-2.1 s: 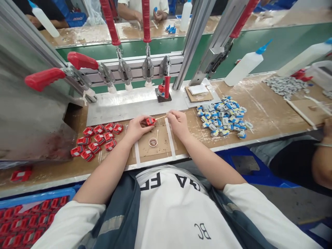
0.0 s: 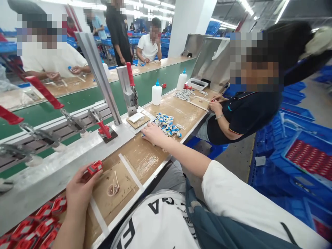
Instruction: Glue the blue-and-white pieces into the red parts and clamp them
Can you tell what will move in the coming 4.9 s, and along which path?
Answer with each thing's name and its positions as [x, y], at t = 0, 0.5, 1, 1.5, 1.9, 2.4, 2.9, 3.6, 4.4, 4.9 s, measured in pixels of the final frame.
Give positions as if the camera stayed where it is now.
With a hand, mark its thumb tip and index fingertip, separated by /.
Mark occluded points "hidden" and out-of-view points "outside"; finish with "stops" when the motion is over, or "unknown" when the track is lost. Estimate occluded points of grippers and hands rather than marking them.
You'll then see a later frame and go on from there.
red plastic part: [94, 168] [94, 167] [111, 156] [119, 155] [126, 158] [134, 165] [135, 161] [142, 130] [136, 114] [136, 113]
blue-and-white piece: hidden [136, 138] [141, 139] [141, 143] [138, 151] [139, 160] [141, 156] hidden hidden hidden
red-handled toggle press: [130, 74] [130, 74] [130, 74] [130, 74] [130, 74] [130, 74] [130, 74] [130, 74] [128, 72] [146, 104]
left hand: [101, 168]/[94, 163] [102, 168]/[94, 160] [117, 161]/[110, 151] [122, 160]/[117, 146] [121, 157]/[126, 157] [131, 156]/[139, 163] [134, 151]/[141, 158] [141, 125]/[142, 134] [140, 117]/[136, 114] [140, 116]/[137, 114]
right hand: [143, 137]/[143, 135] [137, 137]/[136, 132] [141, 138]/[135, 136] [141, 144]/[135, 140] [140, 156]/[133, 150] [145, 160]/[134, 161] [147, 156]/[137, 155] [139, 133]/[138, 123] [119, 69]/[123, 63] [146, 107]/[144, 101]

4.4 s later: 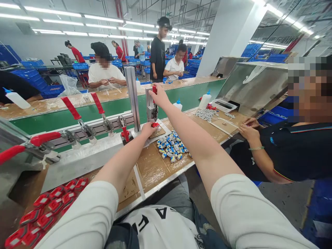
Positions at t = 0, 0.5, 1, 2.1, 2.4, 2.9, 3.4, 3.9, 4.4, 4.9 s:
red plastic part: hidden hidden hidden hidden hidden [96, 172] [115, 170] [116, 172] stops
red-handled toggle press: [155, 91] [163, 119] [162, 123] [159, 125] stops
left hand: [157, 128]/[155, 125] [158, 127]/[155, 125] [157, 129]/[155, 126] [119, 126]/[128, 128] [92, 175]/[86, 176] [98, 177]/[98, 174] [118, 174]/[117, 165] stops
right hand: [149, 89]/[152, 84] [163, 122]/[163, 115] [162, 129]/[164, 127] [122, 138]/[124, 135] [122, 152]/[129, 156] [122, 183]/[130, 180] [117, 186]/[132, 182] [118, 161]/[132, 167] [118, 162]/[131, 167] [120, 163]/[133, 167]

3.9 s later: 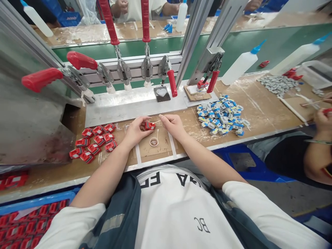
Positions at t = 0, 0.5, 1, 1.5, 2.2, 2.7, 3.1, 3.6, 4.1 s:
red plastic part: [149, 126] [149, 126] [149, 126] [149, 125] [153, 115] [167, 113] [168, 116] [171, 119] [172, 119]
blue-and-white piece: hidden hidden hidden hidden hidden [182, 111] [187, 111] [181, 115] [179, 120]
left hand: [153, 130]/[151, 119] [153, 130]/[152, 119] [153, 130]/[152, 119] [152, 129]/[152, 118] [157, 122]/[146, 108] [171, 120]/[160, 106] [172, 123]/[162, 110] [168, 126]/[172, 119] [165, 126]/[175, 126]
right hand: [159, 115]/[169, 125] [157, 116]/[168, 125] [158, 118]/[170, 126] [158, 118]/[169, 128] [198, 114]/[199, 113] [185, 107]/[182, 107] [191, 113]/[184, 105] [184, 114]/[174, 109] [181, 115]/[170, 114]

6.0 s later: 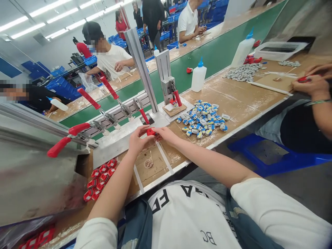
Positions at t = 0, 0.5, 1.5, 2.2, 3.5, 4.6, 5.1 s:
red plastic part: [173, 102] [173, 102] [173, 102] [173, 102] [173, 102] [173, 102] [181, 97]
red plastic part: [150, 132] [145, 130] [140, 119] stops
red-handled toggle press: [177, 98] [177, 98] [177, 98] [177, 98] [177, 98] [165, 61] [166, 65]
small red-handled toggle clamp: [144, 116] [144, 116] [137, 109] [141, 111] [144, 117] stops
left hand: [154, 136]/[150, 128] [148, 132]/[147, 127] [146, 119]/[142, 114] [148, 120]/[145, 115] [147, 121]/[144, 114] [103, 165]/[107, 164] [110, 173]/[109, 173]
right hand: [150, 129]/[151, 136] [148, 124]/[149, 129] [125, 103]/[137, 105] [128, 106]/[139, 106] [141, 120]/[145, 121] [178, 65]/[175, 65] [176, 102]/[180, 97]

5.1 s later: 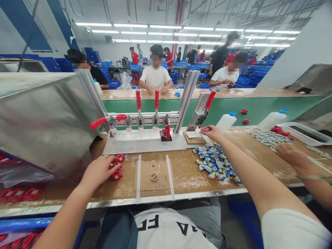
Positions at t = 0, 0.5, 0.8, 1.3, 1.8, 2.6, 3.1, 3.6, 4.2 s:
thin glue applicator stick: hidden hidden hidden [150, 165] [157, 158] [158, 154] [159, 155] [158, 156] hidden
left hand: [117, 164]/[115, 163] [121, 176]/[117, 165] [118, 179]/[116, 174] [152, 155]/[149, 151] [157, 159]/[155, 155] [156, 160]/[155, 157] [156, 160]/[154, 156] [156, 160]/[154, 156] [155, 153]/[152, 150]
right hand: [198, 131]/[204, 130] [181, 144]/[183, 148] [155, 173]/[165, 175] [151, 171]/[159, 174] [158, 159]/[167, 166] [159, 151]/[163, 160] [161, 150]/[167, 159] [160, 152]/[164, 161] [190, 149]/[194, 150]

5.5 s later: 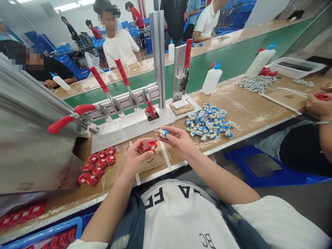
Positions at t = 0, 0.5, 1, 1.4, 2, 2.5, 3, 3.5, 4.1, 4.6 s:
red plastic part: [149, 145] [154, 146] [162, 132] [182, 112] [181, 101] [182, 97] [182, 98] [183, 99] [181, 103] [181, 103]
blue-and-white piece: [163, 133] [160, 142] [166, 130] hidden hidden hidden hidden hidden hidden hidden
red-handled toggle press: [188, 53] [188, 53] [188, 53] [188, 53] [188, 53] [200, 80] [196, 85] [191, 93] [187, 100] [187, 100]
left hand: [155, 151]/[152, 141] [160, 152]/[157, 143] [166, 137]/[164, 133] [182, 118]/[177, 114] [183, 105]/[181, 102] [185, 100]/[181, 99] [185, 101]/[182, 100] [185, 102]/[182, 100] [114, 148]/[111, 148] [116, 163]/[113, 161]
right hand: [166, 136]/[161, 128] [161, 147]/[155, 137] [172, 136]/[164, 125] [177, 112]/[175, 111] [188, 68]/[192, 61] [194, 80]/[190, 78] [195, 87]/[192, 78] [189, 100]/[190, 96] [157, 139]/[164, 142] [149, 156]/[158, 157]

